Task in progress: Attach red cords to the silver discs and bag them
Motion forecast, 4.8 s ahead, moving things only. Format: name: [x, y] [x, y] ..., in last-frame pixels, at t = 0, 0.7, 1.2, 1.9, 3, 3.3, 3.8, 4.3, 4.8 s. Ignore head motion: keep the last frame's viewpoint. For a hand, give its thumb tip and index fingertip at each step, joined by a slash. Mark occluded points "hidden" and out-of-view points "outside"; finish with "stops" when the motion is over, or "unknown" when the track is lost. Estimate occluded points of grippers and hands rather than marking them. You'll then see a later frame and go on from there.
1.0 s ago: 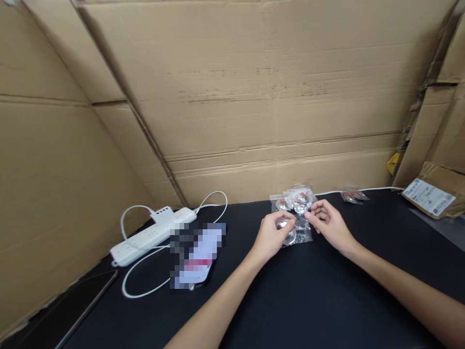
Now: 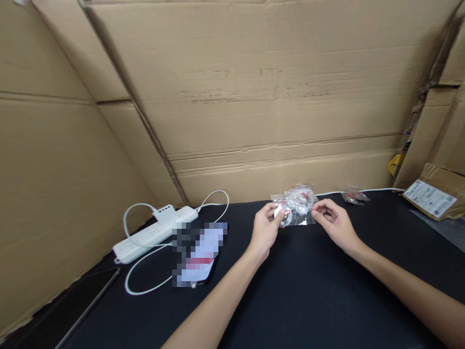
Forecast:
clear zip bag: [297, 215] [302, 221] [302, 227] [298, 229] [269, 232] [260, 233] stops
silver disc: hidden hidden hidden hidden hidden hidden [292, 221] [293, 223] [303, 224]
red cord: hidden hidden hidden hidden hidden hidden [289, 221] [293, 221] [304, 225]
left hand: [289, 209]/[286, 206] [302, 218]/[300, 207] [304, 223]/[304, 215] [283, 225]/[284, 231] [282, 226]/[278, 222] [309, 244]/[310, 222] [300, 225]/[297, 222] [294, 208]/[304, 219] [306, 215]/[307, 225]
right hand: [312, 212]/[313, 213] [308, 221]/[305, 217] [306, 226]/[305, 224] [319, 210]/[322, 211] [316, 208]/[321, 210] [306, 218]/[310, 221] [313, 212]/[317, 214] [312, 217]/[308, 214] [308, 227]/[312, 229]

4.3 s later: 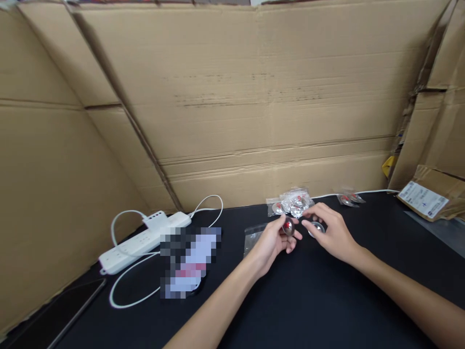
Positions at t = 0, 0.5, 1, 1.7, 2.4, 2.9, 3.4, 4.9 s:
silver disc: [287, 228] [297, 228] [285, 228] [289, 231] [301, 226] [297, 226] [292, 227] [293, 236]
red cord: [288, 226] [299, 229] [313, 229] [310, 226] [307, 227] [310, 219] [321, 220] hidden
left hand: [288, 212]/[298, 223] [299, 219]/[301, 229] [292, 224]/[294, 225] [288, 219]/[292, 219] [301, 227]/[304, 215] [297, 223]/[298, 216] [300, 224]/[297, 219] [306, 243]/[305, 223]
right hand: [306, 221]/[302, 218] [303, 232]/[306, 234] [319, 226]/[313, 232] [314, 226]/[313, 231] [305, 232]/[302, 234] [313, 214]/[308, 217] [316, 207]/[325, 219] [298, 222]/[304, 239]

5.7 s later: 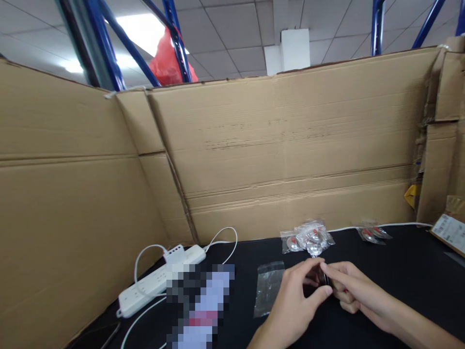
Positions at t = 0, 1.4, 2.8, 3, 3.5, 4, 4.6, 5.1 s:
silver disc: [320, 276] [307, 268] [319, 270] [321, 265] [323, 265] [325, 266] stops
red cord: hidden hidden [321, 267] [329, 262] [334, 264] stops
left hand: [330, 290]/[328, 262] [308, 264]/[308, 268] [334, 275]/[332, 268] [333, 274]/[333, 264] [335, 277]/[335, 261] [334, 278]/[337, 259] [329, 283]/[333, 263] [326, 277]/[336, 262]
right hand: [322, 262]/[338, 281] [343, 261]/[351, 271] [326, 270]/[318, 271] [327, 265]/[321, 263] [330, 265]/[326, 269] [331, 264]/[328, 271] [327, 270]/[328, 274] [324, 266]/[330, 272]

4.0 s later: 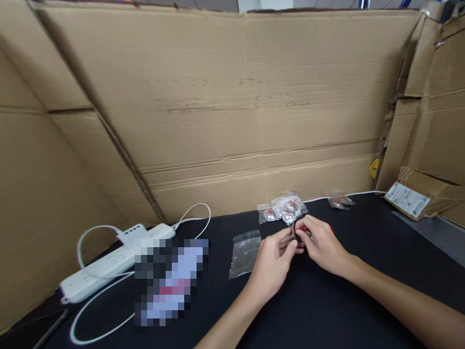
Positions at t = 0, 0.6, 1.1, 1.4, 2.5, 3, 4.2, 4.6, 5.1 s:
silver disc: [295, 232] [297, 234] [297, 231] [294, 236] [297, 237] [289, 238] [291, 237] [294, 232] [285, 242]
red cord: [302, 229] [305, 231] [304, 229] [301, 231] [296, 239] hidden hidden [295, 234] hidden
left hand: [301, 240]/[306, 225] [297, 246]/[302, 228] [294, 240]/[305, 227] [291, 237]/[300, 232] [293, 243]/[300, 246] [292, 241]/[292, 245] [295, 234]/[292, 249] [287, 225]/[290, 233] [287, 239]/[285, 247]
right hand: [300, 230]/[297, 236] [296, 235]/[297, 239] [294, 231]/[299, 236] [291, 234]/[295, 239] [293, 228]/[304, 248] [290, 236]/[290, 234] [291, 233]/[286, 226] [293, 243]/[290, 222] [312, 219]/[307, 219]

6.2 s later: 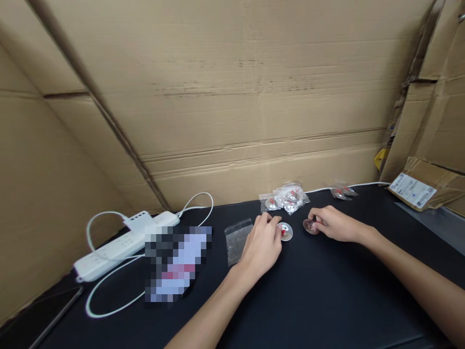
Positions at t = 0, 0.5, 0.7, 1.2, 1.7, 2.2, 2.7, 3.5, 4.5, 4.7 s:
silver disc: [311, 226] [294, 227] [287, 224] [287, 221] [291, 221] [293, 218] [294, 217] [299, 216] [298, 220] [294, 225]
red cord: [310, 224] [307, 222] [305, 221] [299, 217] [293, 222] [295, 221] [298, 218] [303, 216] [304, 219] [300, 223]
left hand: [279, 226]/[284, 220] [294, 228]/[298, 232] [287, 222]/[289, 227] [289, 221]/[291, 225] [296, 227]/[299, 221] [298, 225]/[300, 217] [298, 225]/[298, 215] [299, 223]/[303, 215] [297, 226]/[302, 215] [295, 224]/[298, 223]
right hand: [315, 224]/[311, 226] [299, 219]/[297, 222] [303, 208]/[303, 214] [299, 216]/[306, 218] [298, 222]/[291, 223] [300, 221]/[294, 222] [300, 221]/[295, 219] [304, 219]/[300, 220] [302, 221]/[300, 225] [298, 225]/[298, 230]

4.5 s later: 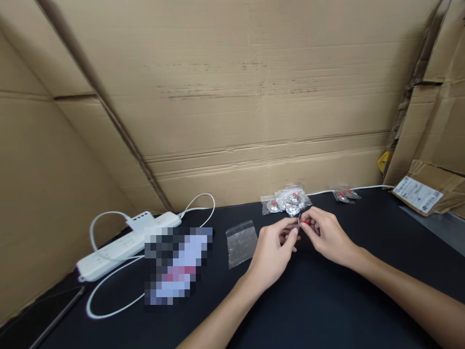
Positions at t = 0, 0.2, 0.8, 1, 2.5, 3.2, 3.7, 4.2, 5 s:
silver disc: [300, 223] [297, 228] [296, 229] [291, 224] [288, 218] [290, 219] [295, 222] [291, 223] [290, 226]
red cord: [307, 222] [302, 226] [298, 230] [293, 225] [291, 211] [291, 212] [297, 218] [286, 224] [286, 228]
left hand: [300, 230]/[305, 219] [297, 228]/[301, 226] [295, 227]/[294, 230] [292, 223]/[290, 227] [286, 218]/[293, 221] [285, 214]/[290, 212] [291, 219]/[292, 214] [301, 226]/[301, 223] [303, 231]/[303, 234]
right hand: [304, 224]/[302, 229] [300, 228]/[300, 233] [295, 243]/[289, 222] [295, 240]/[294, 222] [298, 231]/[285, 213] [298, 228]/[287, 212] [301, 218]/[299, 215] [304, 227]/[300, 229] [305, 230]/[298, 228]

